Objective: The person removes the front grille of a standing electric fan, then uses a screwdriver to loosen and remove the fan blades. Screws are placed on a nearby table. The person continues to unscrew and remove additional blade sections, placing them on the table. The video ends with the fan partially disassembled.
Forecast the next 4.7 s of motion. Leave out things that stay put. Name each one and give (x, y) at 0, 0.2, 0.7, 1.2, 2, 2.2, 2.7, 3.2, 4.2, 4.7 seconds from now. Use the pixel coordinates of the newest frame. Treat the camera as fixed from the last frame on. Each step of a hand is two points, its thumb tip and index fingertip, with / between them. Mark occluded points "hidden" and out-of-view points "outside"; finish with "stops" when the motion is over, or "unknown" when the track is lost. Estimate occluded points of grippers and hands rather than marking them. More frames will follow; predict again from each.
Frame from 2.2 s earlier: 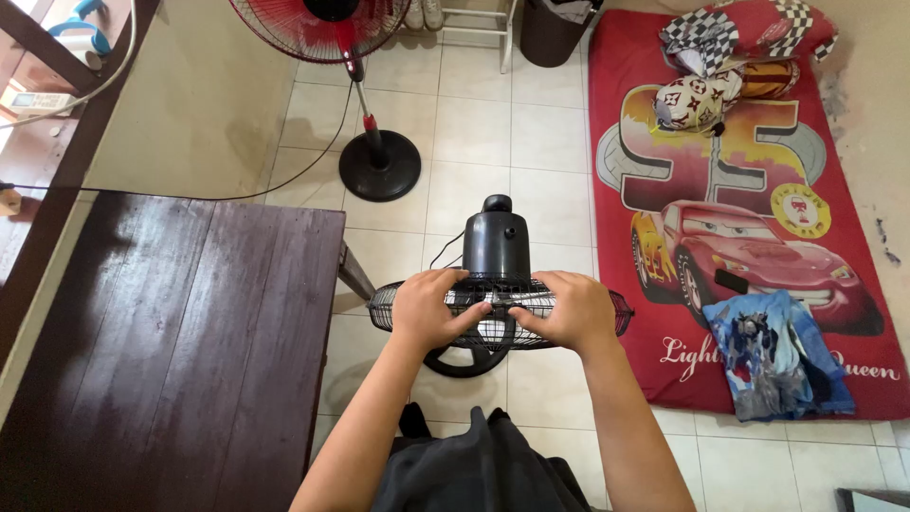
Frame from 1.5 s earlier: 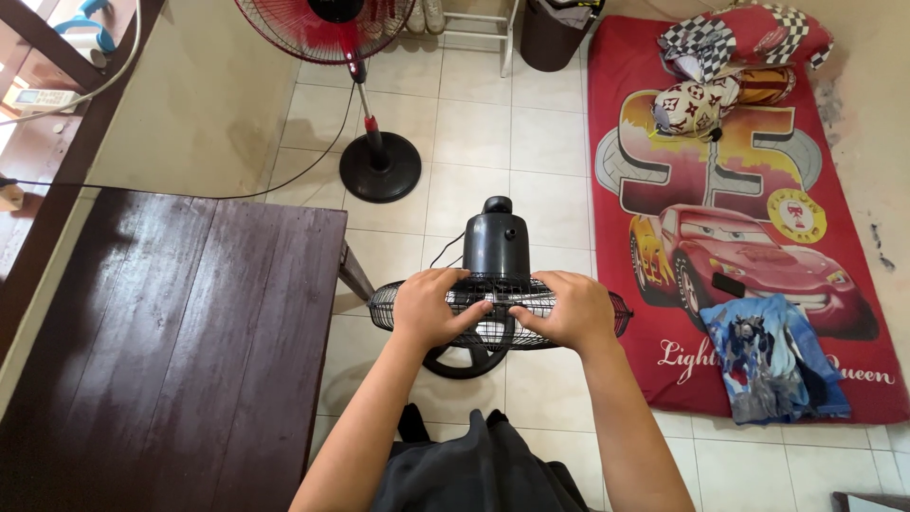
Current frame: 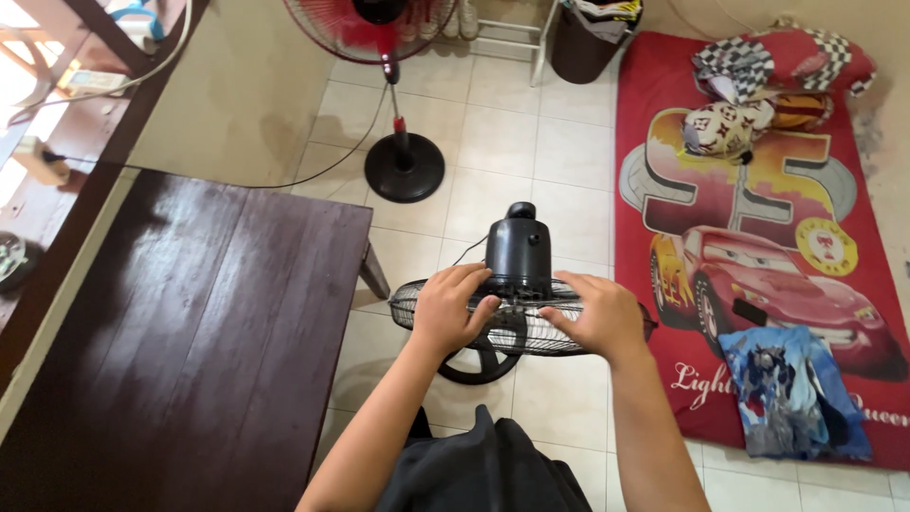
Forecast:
round black wire front grille: (520, 331) (510, 337) (520, 341) (513, 335) (505, 334) (504, 336) (500, 336) (497, 339) (510, 339) (533, 347)
black standing fan: (519, 256) (510, 263) (509, 262) (500, 255) (493, 252) (493, 254) (489, 254) (486, 256) (521, 257) (552, 268)
left hand: (495, 297)/(486, 273) (451, 302)/(443, 277) (367, 293)/(391, 293) (405, 316)/(392, 291) (411, 308)/(383, 291) (408, 305)/(380, 288) (407, 303)/(380, 294) (405, 304)/(376, 292) (558, 342)/(548, 286) (650, 361)/(640, 305)
right hand: (537, 313)/(559, 275) (531, 312)/(547, 278) (403, 336)/(421, 293) (409, 330)/(418, 281) (406, 322)/(412, 277) (406, 324)/(412, 279) (404, 319)/(412, 282) (411, 320)/(413, 283) (558, 324)/(569, 291) (662, 339)/(669, 320)

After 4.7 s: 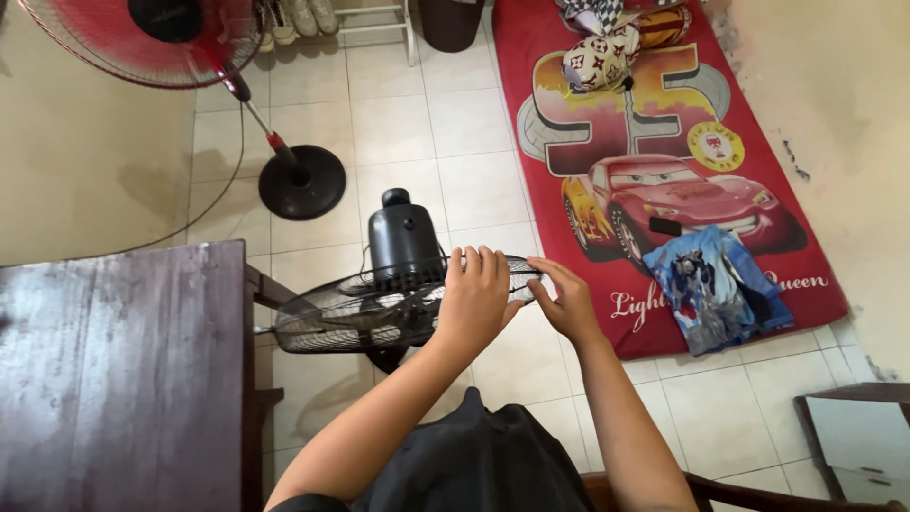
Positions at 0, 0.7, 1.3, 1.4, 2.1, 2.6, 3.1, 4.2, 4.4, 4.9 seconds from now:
round black wire front grille: (407, 327) (415, 316) (411, 319) (411, 320) (401, 323) (404, 315) (415, 319) (392, 330) (392, 329) (374, 321)
left hand: (517, 304)/(492, 254) (532, 263)/(501, 254) (530, 267)/(500, 258) (530, 268)/(501, 258) (518, 266)/(484, 256) (520, 264)/(488, 252) (528, 285)/(498, 252) (523, 297)/(509, 286) (522, 301)/(508, 289) (503, 300)/(491, 293)
right hand: (529, 279)/(531, 258) (539, 257)/(532, 263) (541, 261)/(536, 268) (542, 263)/(537, 270) (539, 250)/(510, 250) (541, 253)/(505, 250) (570, 255)/(524, 250) (502, 297)/(498, 299) (499, 304)/(496, 308) (485, 308)/(483, 317)

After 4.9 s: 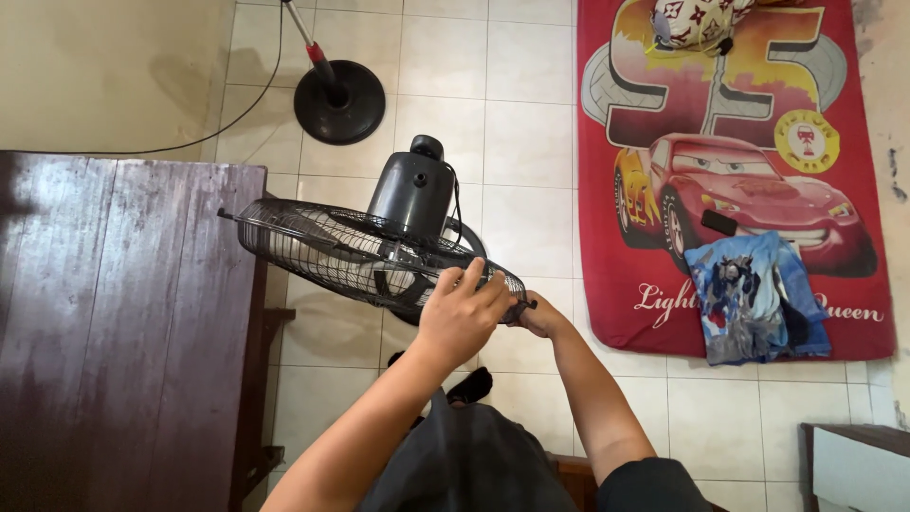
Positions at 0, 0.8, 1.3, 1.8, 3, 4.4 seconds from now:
round black wire front grille: (374, 282) (380, 286) (384, 294) (407, 302) (397, 284) (400, 277)
black standing fan: (411, 198) (408, 197) (403, 200) (410, 211) (366, 182) (367, 175)
left hand: (511, 297)/(500, 286) (520, 295)/(507, 284) (529, 290)/(515, 279) (422, 374)/(413, 375) (301, 234)/(329, 254) (329, 248)/(337, 255)
right hand: (495, 291)/(491, 299) (501, 274)/(491, 277) (480, 268)/(479, 259) (529, 258)/(520, 249) (225, 258)/(238, 209) (223, 260)/(243, 206)

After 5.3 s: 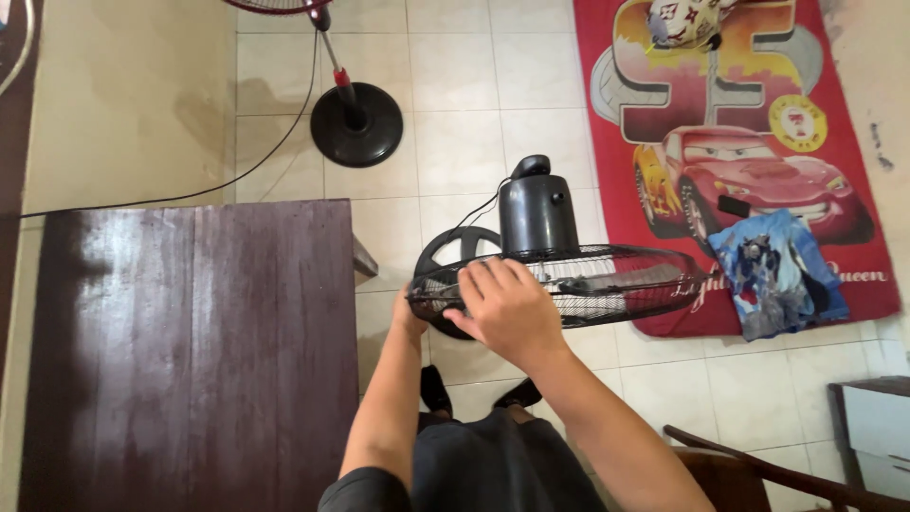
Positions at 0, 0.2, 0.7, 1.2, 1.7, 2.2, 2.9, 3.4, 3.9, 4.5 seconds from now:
round black wire front grille: (556, 306) (559, 301) (569, 306) (567, 310) (569, 317) (564, 317) (564, 361) (562, 428) outside outside
black standing fan: (537, 216) (546, 217) (559, 221) (555, 228) (553, 230) (554, 228) (517, 235) stops
left hand: (411, 269)/(426, 270) (404, 272)/(433, 275) (400, 289)/(416, 277) (399, 312)/(405, 290) (401, 317)/(404, 295) (403, 314)/(414, 296) (378, 360)/(394, 336) (356, 459)/(396, 452) outside outside
right hand: (450, 312)/(465, 271) (521, 324)/(530, 290) (754, 253)/(748, 228) (736, 264)/(730, 226) (740, 266)/(721, 236) (731, 271)/(684, 273) (765, 325)/(719, 289) (736, 331)/(700, 333) (690, 397)/(639, 391) (401, 458)/(381, 445)

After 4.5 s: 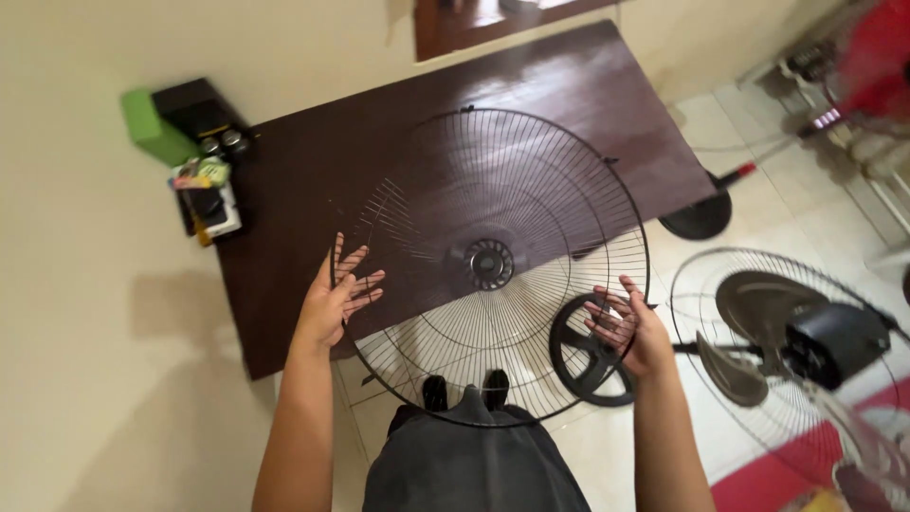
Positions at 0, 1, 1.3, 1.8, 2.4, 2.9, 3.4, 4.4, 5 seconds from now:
round black wire front grille: (489, 265) (451, 255) (456, 274) (456, 294) (445, 280) (383, 202) (357, 198) (350, 189) (353, 201)
yellow-handled screwdriver: (199, 228) (199, 228) (199, 228) (199, 228) (199, 228) (199, 228) (199, 228) (199, 228) (21, 165)
left hand: (351, 274)/(340, 238) (296, 232)/(314, 237) (317, 238)/(331, 241) (325, 240)/(337, 244) (314, 245)/(328, 249) (259, 272)/(298, 271) (251, 247)/(265, 260) (187, 239)/(196, 253) (159, 209)/(172, 210)
right hand: (638, 289)/(619, 277) (504, 189)/(519, 157) (510, 173)/(514, 157) (517, 189)/(523, 198) (509, 181)/(520, 165) (502, 216)/(520, 190) (449, 196)/(448, 177) (381, 143)/(384, 121) (173, 220)/(159, 204)

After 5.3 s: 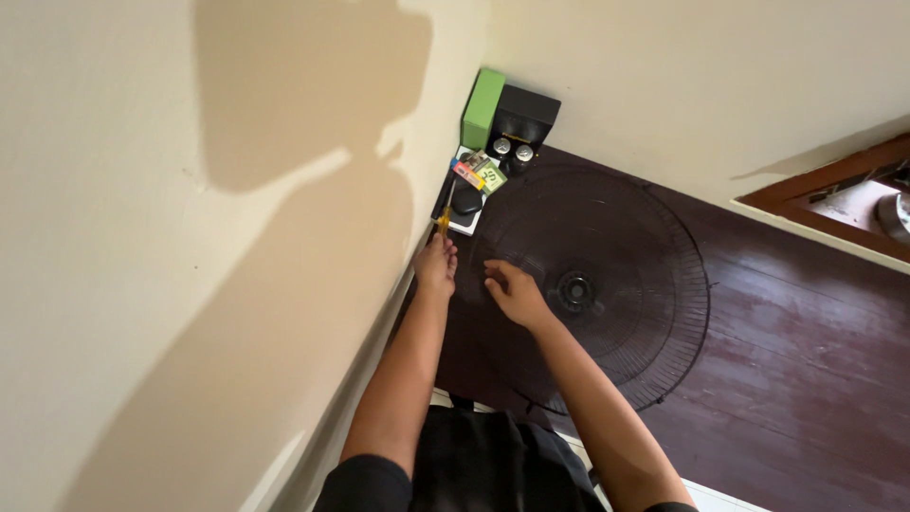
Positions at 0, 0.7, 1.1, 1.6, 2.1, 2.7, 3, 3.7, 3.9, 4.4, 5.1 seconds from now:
yellow-handled screwdriver: (445, 218) (606, 316) outside outside outside outside outside outside outside outside outside
left hand: (439, 233)/(444, 235) (542, 321)/(546, 318) (632, 485)/(630, 479) outside outside outside outside outside outside outside outside
right hand: (485, 279)/(485, 258) (553, 314)/(549, 301) (662, 490)/(658, 474) outside outside outside outside outside outside outside outside

